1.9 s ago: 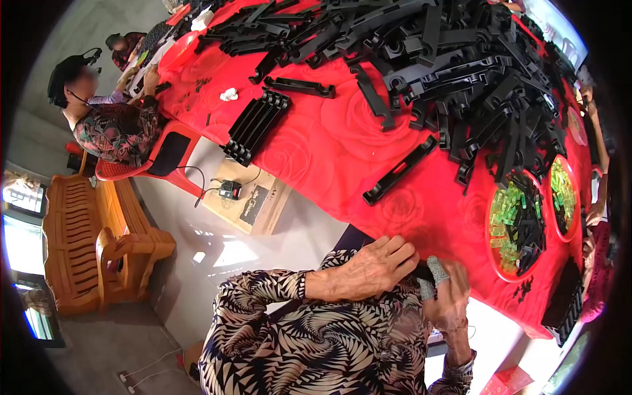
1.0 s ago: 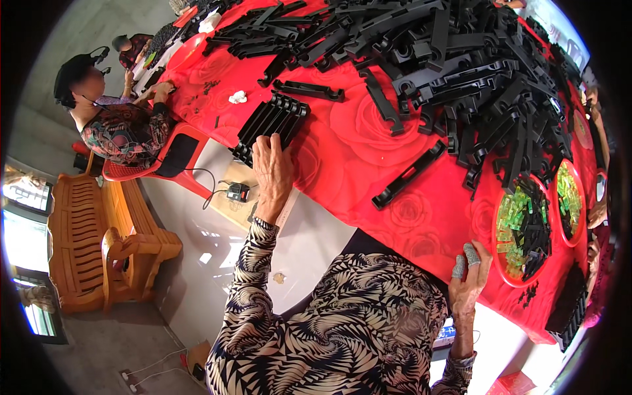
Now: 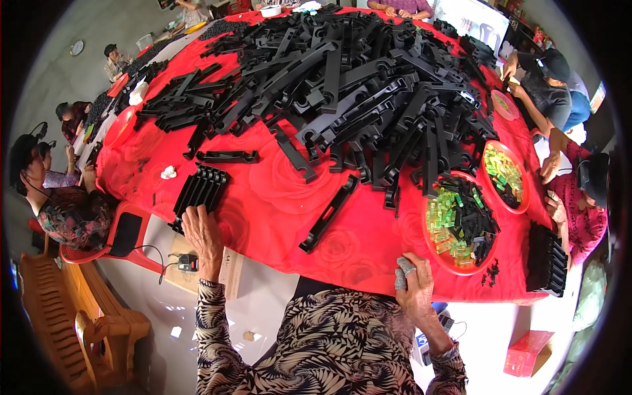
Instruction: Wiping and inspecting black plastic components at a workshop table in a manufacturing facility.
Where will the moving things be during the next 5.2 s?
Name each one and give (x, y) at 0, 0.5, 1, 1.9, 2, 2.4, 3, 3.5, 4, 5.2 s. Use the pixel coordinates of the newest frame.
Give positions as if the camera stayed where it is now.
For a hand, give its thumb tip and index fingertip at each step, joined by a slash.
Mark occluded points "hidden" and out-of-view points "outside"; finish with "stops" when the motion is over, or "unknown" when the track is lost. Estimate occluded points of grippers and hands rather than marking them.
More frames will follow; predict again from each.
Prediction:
long black plastic bracket: (329, 213) (329, 213) (329, 213) (347, 238) (354, 245) (370, 251) (372, 250) (375, 246) (363, 264) (360, 268)
small green translucent vial: hidden hidden hidden hidden hidden hidden (442, 244) (395, 261) (355, 286) (365, 269)
left hand: (211, 215)/(204, 210) (232, 217)/(225, 214) (319, 246)/(305, 227) (329, 267)/(326, 248) (335, 273)/(333, 254) (357, 287)/(353, 256) (352, 299)/(344, 279) (357, 298)/(344, 285) (346, 304)/(343, 291) (344, 289)/(351, 271)
right hand: (401, 272)/(402, 261) (402, 272)/(404, 261) (400, 279)/(402, 264) (423, 277)/(429, 259) (440, 266)/(445, 249) (451, 256)/(445, 247) (454, 256)/(447, 234) (396, 261)/(406, 250) (356, 282)/(362, 274) (373, 267)/(378, 259)

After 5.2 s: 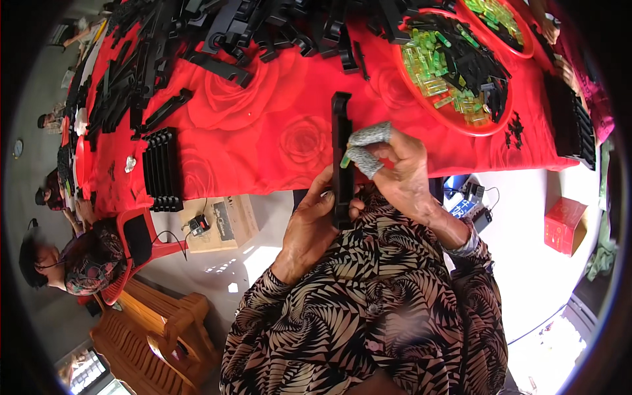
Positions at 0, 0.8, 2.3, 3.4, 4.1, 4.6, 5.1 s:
long black plastic bracket: (342, 160) (348, 147) (355, 143) (351, 149) (343, 184) (350, 180) (357, 162)
left hand: (333, 192)/(337, 165) (326, 160)/(338, 153) (359, 183)/(348, 162) (345, 176)/(347, 164) (328, 196)/(329, 184) (337, 195)/(334, 180) (350, 175)/(347, 158)
right hand: (355, 154)/(358, 141) (361, 154)/(359, 138) (371, 162)/(367, 142) (376, 171)/(363, 142) (370, 176)/(354, 152) (379, 188)/(371, 175) (379, 158)/(382, 129)

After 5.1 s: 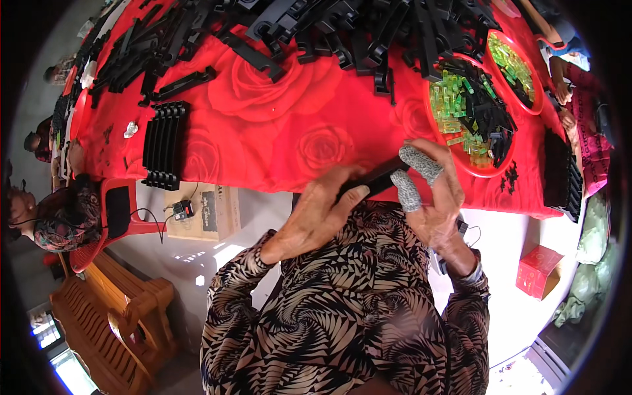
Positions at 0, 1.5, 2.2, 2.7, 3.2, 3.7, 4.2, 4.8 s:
long black plastic bracket: (375, 179) (357, 161) (361, 162) (363, 164) (373, 180) stops
small green translucent vial: hidden (364, 165) hidden hidden hidden hidden hidden (372, 182)
left hand: (365, 190)/(364, 173) (358, 199)/(357, 189) (337, 176)/(340, 155) (343, 160)/(343, 154) (344, 196)/(346, 158) (344, 196)/(344, 167) (345, 193)/(349, 169) (336, 193)/(350, 175)
right hand: (396, 179)/(406, 154) (415, 174)/(399, 159) (391, 183)/(391, 158) (383, 185)/(373, 163) (393, 197)/(384, 172) (388, 201)/(373, 171) (389, 200)/(371, 169) (407, 190)/(409, 156)

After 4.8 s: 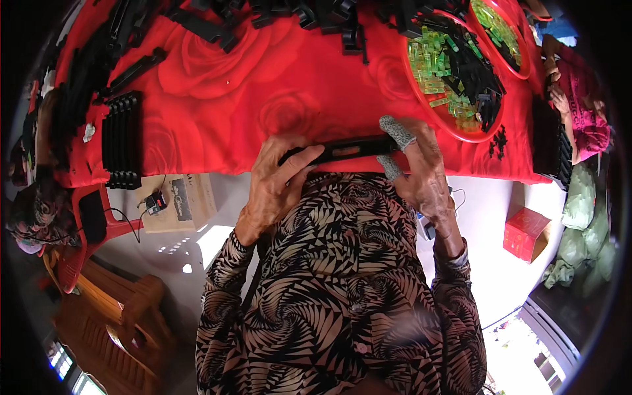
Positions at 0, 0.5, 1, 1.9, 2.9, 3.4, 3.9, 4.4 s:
long black plastic bracket: (344, 149) (345, 149) (343, 139) (342, 127) stops
small green translucent vial: (346, 151) (348, 151) (347, 143) (342, 131) (339, 132) hidden hidden hidden
small thin black strip: hidden hidden hidden hidden hidden (422, 106) (369, 132) (365, 148)
left hand: (307, 167)/(320, 146) (320, 166)/(334, 153) (323, 154)/(334, 144) (324, 143)/(329, 121) (311, 143)/(316, 126) (350, 136)/(351, 105) (351, 138)/(356, 125) (354, 155)/(356, 143)
right hand: (387, 158)/(388, 119) (378, 161)/(377, 126) (376, 153)/(374, 122) (441, 131)/(453, 117) (472, 103)/(480, 79) (485, 107)/(456, 87) (382, 143)/(396, 100) (373, 154)/(388, 113)

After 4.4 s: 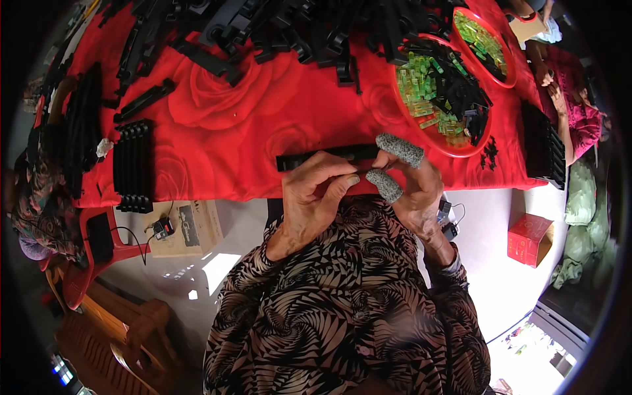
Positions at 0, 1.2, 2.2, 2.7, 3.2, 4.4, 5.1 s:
long black plastic bracket: (338, 155) (338, 155) (338, 155) (338, 154) (334, 185) (338, 187) (341, 185)
small green translucent vial: hidden (342, 158) (342, 158) (341, 158) (332, 191) hidden hidden
small thin black strip: (362, 172) (359, 200) (363, 198) (390, 176) (367, 189) (335, 198) hidden
left hand: (352, 179)/(353, 168) (349, 204)/(352, 196) (355, 205)/(354, 194) (313, 173)/(309, 146) (324, 224)/(304, 201) (319, 216)/(321, 205) (318, 218)/(323, 204)
right hand: (370, 177)/(381, 139) (366, 207)/(372, 177) (367, 203)/(377, 172) (405, 184)/(410, 154) (379, 190)/(380, 150) (351, 188)/(341, 151) (353, 194)/(338, 154)

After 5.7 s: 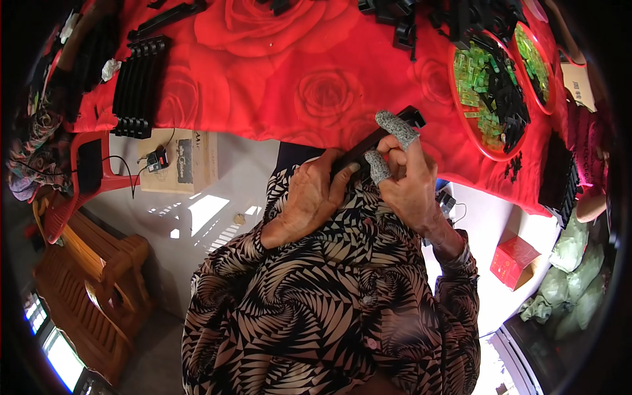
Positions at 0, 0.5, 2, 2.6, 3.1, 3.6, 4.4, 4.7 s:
long black plastic bracket: (368, 146) (368, 146) (401, 94) (390, 82) (360, 53) (380, 60) (373, 47) (371, 41)
left hand: (351, 166)/(342, 164) (349, 167)/(338, 165) (377, 125)/(363, 117) (374, 115)/(359, 113) (347, 88)/(345, 74) (356, 96)/(348, 72) (365, 79)/(345, 58) (364, 68)/(347, 54)
right hand: (379, 163)/(382, 118) (378, 170)/(380, 132) (404, 107)/(408, 88) (400, 98)/(396, 73) (357, 81)/(359, 53) (385, 70)/(371, 46) (377, 62)/(364, 45) (379, 53)/(363, 39)

